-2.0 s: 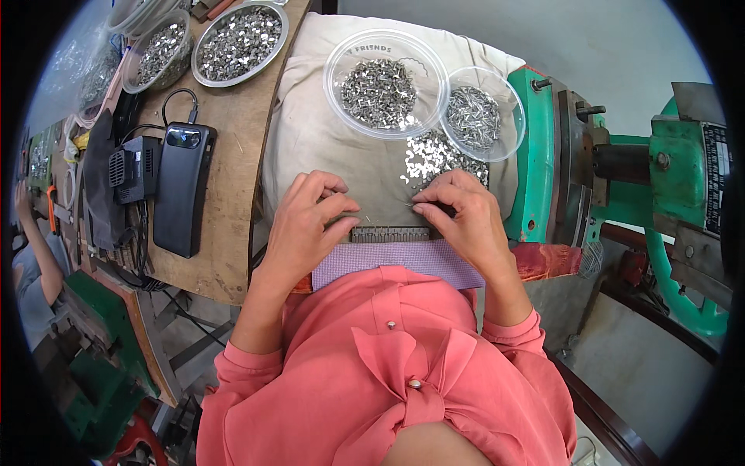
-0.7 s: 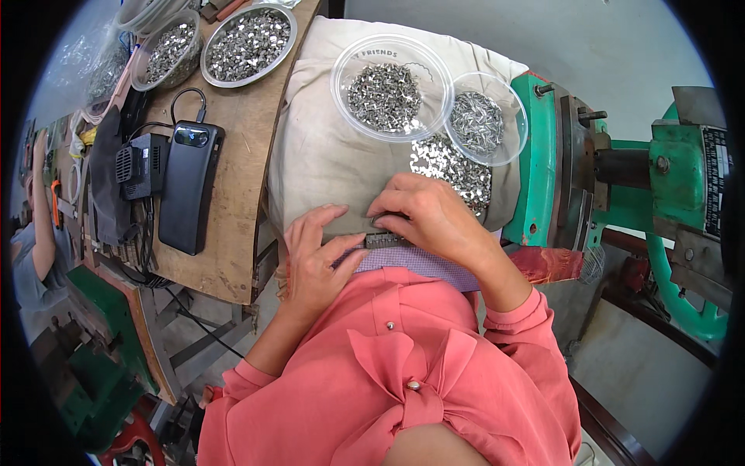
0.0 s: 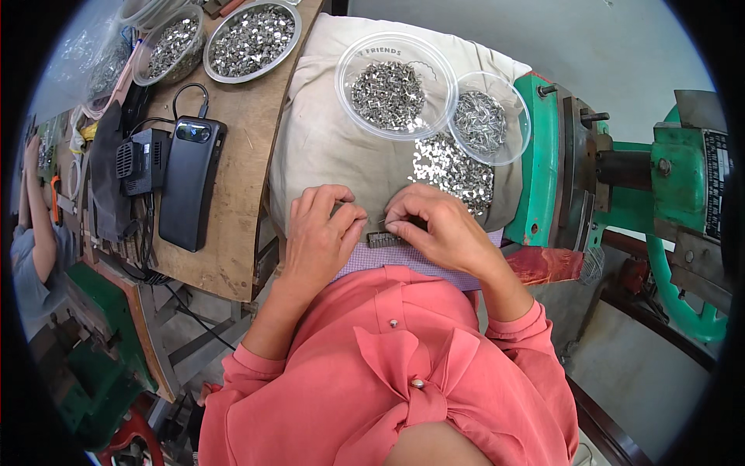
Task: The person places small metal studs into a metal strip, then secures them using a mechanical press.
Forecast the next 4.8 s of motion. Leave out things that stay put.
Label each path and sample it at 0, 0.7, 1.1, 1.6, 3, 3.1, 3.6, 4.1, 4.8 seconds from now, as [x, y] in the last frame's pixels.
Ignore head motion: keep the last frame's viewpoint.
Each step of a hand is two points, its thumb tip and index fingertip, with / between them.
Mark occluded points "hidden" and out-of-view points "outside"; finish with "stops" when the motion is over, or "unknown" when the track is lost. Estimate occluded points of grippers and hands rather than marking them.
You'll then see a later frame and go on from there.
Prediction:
left hand: [358, 225]/[358, 217] [336, 246]/[334, 238] [357, 258]/[348, 241] [363, 258]/[353, 237] [364, 250]/[357, 231] [364, 250]/[357, 230] [361, 240]/[358, 219] stops
right hand: [394, 227]/[395, 219] [370, 224]/[371, 214] [384, 219]/[383, 212] [386, 216]/[385, 210] [403, 227]/[404, 217] [432, 240]/[433, 230] [425, 261]/[430, 252] [428, 250]/[437, 251] [419, 225]/[421, 221]

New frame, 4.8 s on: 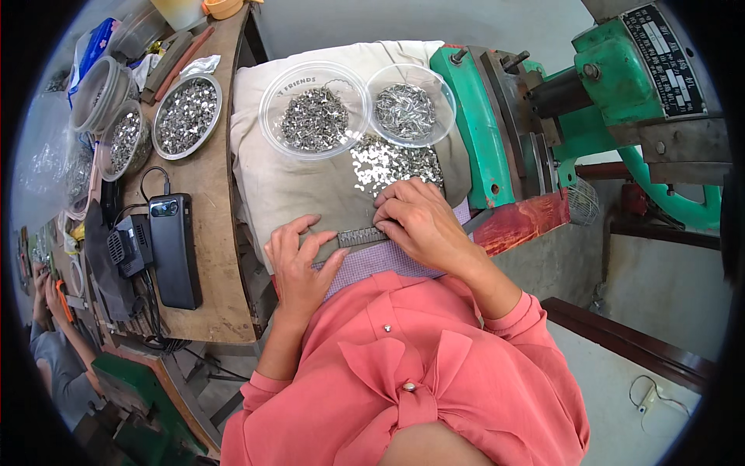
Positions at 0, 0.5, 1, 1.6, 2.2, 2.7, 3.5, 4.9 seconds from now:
slotted metal strip: [372, 234] [369, 238] [362, 243] [352, 248] [355, 247] [363, 245] [381, 245] [381, 245]
left hand: [341, 255]/[329, 236] [338, 261]/[327, 244] [333, 273]/[325, 253] [353, 278]/[357, 252] [325, 276]/[313, 259] [326, 273]/[317, 254] [331, 258]/[330, 243] [342, 214]/[338, 212]
right hand: [383, 226]/[384, 221] [382, 220]/[382, 213] [375, 215]/[378, 211] [372, 237]/[375, 231] [389, 230]/[389, 222] [413, 244]/[408, 234] [396, 211]/[393, 204] [422, 215]/[430, 211]

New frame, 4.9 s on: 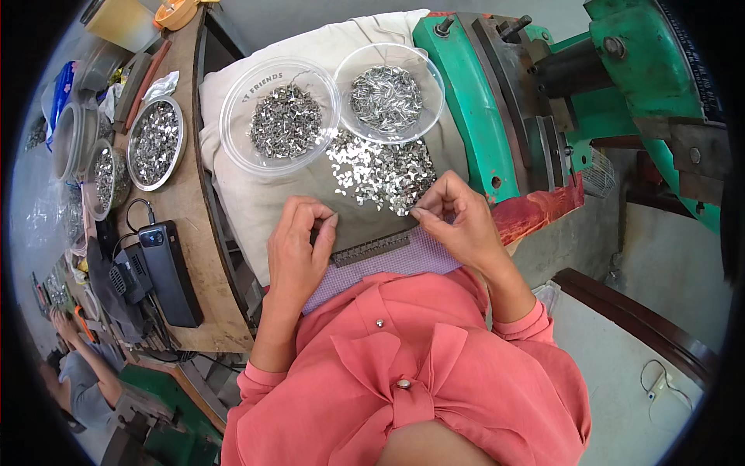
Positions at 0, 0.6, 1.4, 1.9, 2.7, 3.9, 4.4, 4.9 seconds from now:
left hand: [329, 218]/[324, 218] [328, 221]/[324, 221] [361, 221]/[358, 225] [292, 236]/[295, 224] [300, 244]/[294, 225] [387, 125]/[384, 102] [392, 106]/[389, 104] [361, 146]/[364, 125]
right hand: [416, 213]/[425, 207] [394, 233]/[396, 228] [376, 228]/[372, 213] [400, 235]/[403, 230] [378, 118]/[377, 102] [399, 108]/[397, 105] [404, 98]/[399, 95] [397, 108]/[398, 104]

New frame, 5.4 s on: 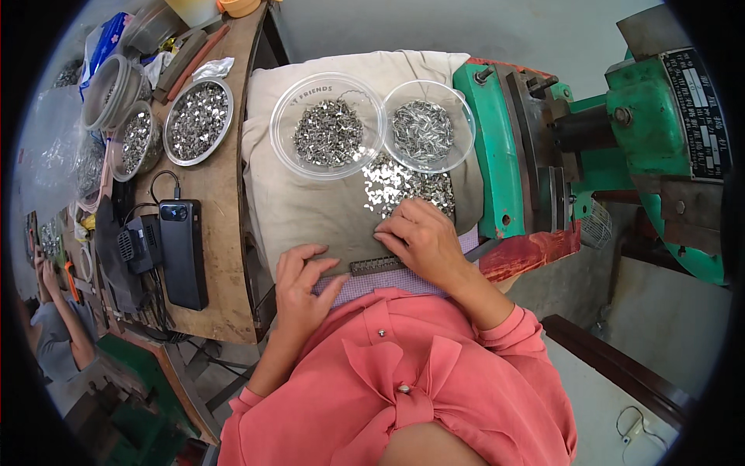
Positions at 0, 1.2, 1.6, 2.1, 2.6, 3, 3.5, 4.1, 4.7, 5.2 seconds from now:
slotted metal strip: [384, 264] [366, 262] [367, 263] [367, 262] [367, 261] [371, 261] [381, 263] stops
right hand: [382, 237]/[387, 233] [399, 257]/[401, 249] [402, 257]/[402, 246] [405, 259]/[406, 249] [407, 257]/[409, 249] [423, 213]/[427, 208] [453, 198]/[456, 185] [457, 252]/[460, 243] [424, 270]/[424, 263] [413, 262]/[415, 256]

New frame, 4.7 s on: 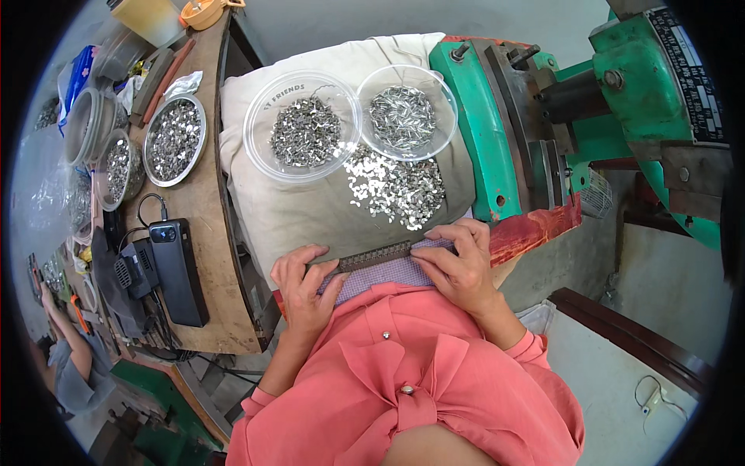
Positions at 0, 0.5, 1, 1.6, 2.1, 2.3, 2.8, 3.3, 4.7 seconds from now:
right hand: [422, 261]/[421, 254] [409, 254]/[410, 248] [377, 233]/[376, 229] [404, 239]/[405, 229] [415, 259]/[415, 252] [415, 260]/[413, 252] [441, 260]/[441, 251] [422, 268]/[414, 258] [431, 257]/[429, 250]

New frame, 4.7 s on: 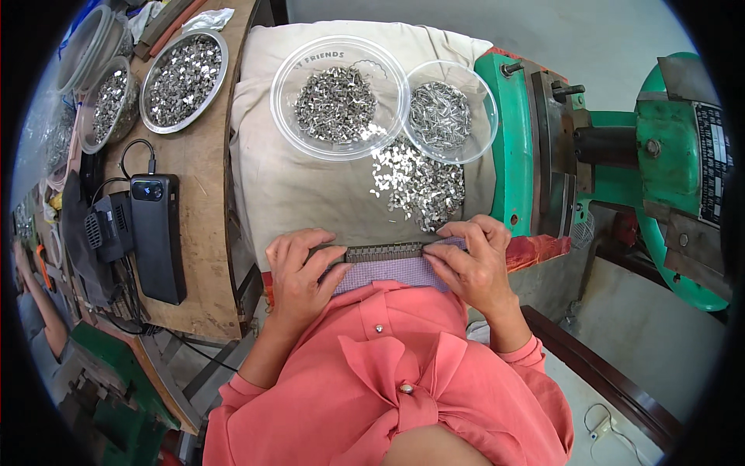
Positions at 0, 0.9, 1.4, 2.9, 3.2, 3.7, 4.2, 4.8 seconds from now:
right hand: [434, 260]/[435, 254] [395, 226]/[391, 218] [425, 241]/[428, 234] [421, 267]/[421, 265] [434, 267]/[436, 264] [480, 256]/[491, 249] [471, 256]/[483, 238] [479, 262]/[487, 245]

